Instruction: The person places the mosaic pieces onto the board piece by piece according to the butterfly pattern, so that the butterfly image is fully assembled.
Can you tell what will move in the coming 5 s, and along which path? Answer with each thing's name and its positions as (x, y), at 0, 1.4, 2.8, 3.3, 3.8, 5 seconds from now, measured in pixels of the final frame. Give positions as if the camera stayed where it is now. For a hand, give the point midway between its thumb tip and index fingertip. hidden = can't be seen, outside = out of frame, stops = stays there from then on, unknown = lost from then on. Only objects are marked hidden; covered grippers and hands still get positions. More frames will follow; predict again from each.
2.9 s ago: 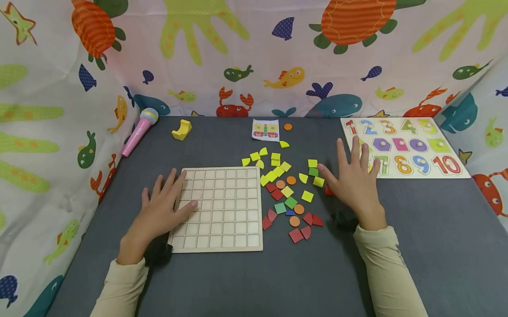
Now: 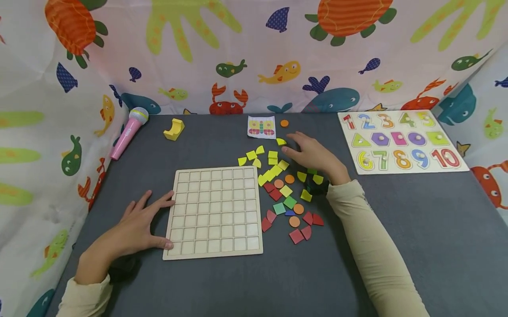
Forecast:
wooden grid board: (215, 211) (230, 198) (243, 188) stops
yellow quarter-circle tile: (281, 142) (281, 142) (281, 141) (279, 135) (241, 137) (210, 168)
left hand: (180, 220) (196, 203) (206, 192) stops
right hand: (286, 143) (286, 138) (283, 142) (283, 134) (245, 137) (210, 165)

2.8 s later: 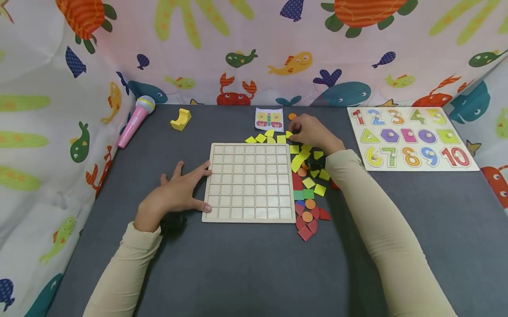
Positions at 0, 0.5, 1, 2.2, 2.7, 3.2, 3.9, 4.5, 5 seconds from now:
yellow quarter-circle tile: (289, 135) (287, 129) (249, 130) (217, 160) stops
right hand: (291, 136) (291, 129) (254, 130) (218, 157) (220, 158) (240, 138) (260, 137) (264, 137) (260, 133)

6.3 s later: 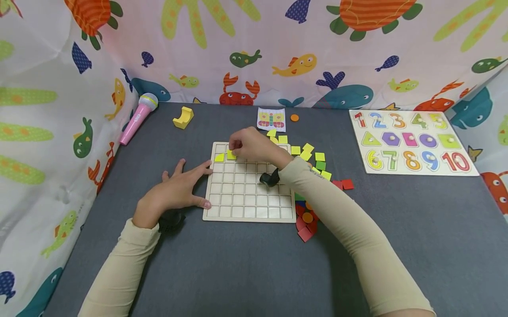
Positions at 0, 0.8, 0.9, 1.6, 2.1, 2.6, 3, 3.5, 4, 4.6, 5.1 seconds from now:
yellow quarter-circle tile: hidden hidden hidden (251, 140) (254, 137) (248, 133) (244, 139) (240, 154) (240, 158) stops
right hand: (234, 152) (238, 141) (243, 137) (253, 142) (254, 140) (250, 134) (249, 139) (243, 151) (241, 155) (247, 147) (275, 121)

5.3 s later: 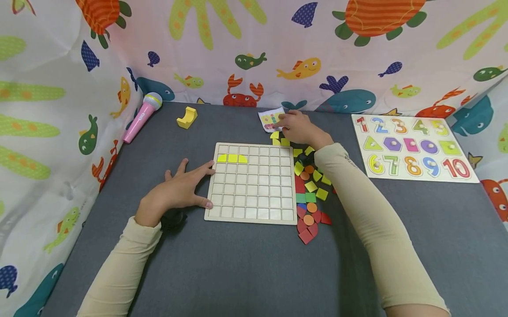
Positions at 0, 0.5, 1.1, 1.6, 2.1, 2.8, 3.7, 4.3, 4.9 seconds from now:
orange round tile: (298, 120) (298, 120) (298, 120) (298, 120) (298, 121) (281, 123) (254, 158) stops
right hand: (281, 127) (278, 127) (280, 130) (292, 123) (297, 123) (285, 121) (256, 156) (262, 147) (277, 133)

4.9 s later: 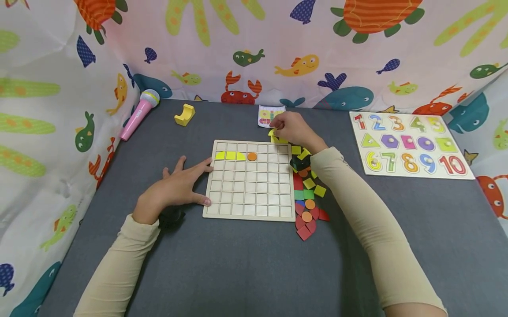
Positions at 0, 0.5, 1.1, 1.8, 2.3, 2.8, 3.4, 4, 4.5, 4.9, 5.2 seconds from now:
yellow quarter-circle tile: (271, 133) (273, 132) (272, 131) (264, 150) (261, 156) stops
right hand: (275, 131) (276, 133) (278, 132) (268, 148) (266, 155) (267, 157) (287, 133) (288, 139) (290, 134) (290, 131) (285, 140)

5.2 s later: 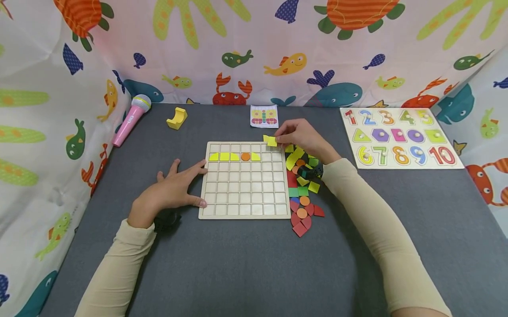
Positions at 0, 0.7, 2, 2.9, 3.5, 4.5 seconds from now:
yellow square tile: (271, 142) (267, 154) hidden hidden hidden (262, 157)
right hand: (277, 138) (270, 152) (256, 158) (256, 150) stops

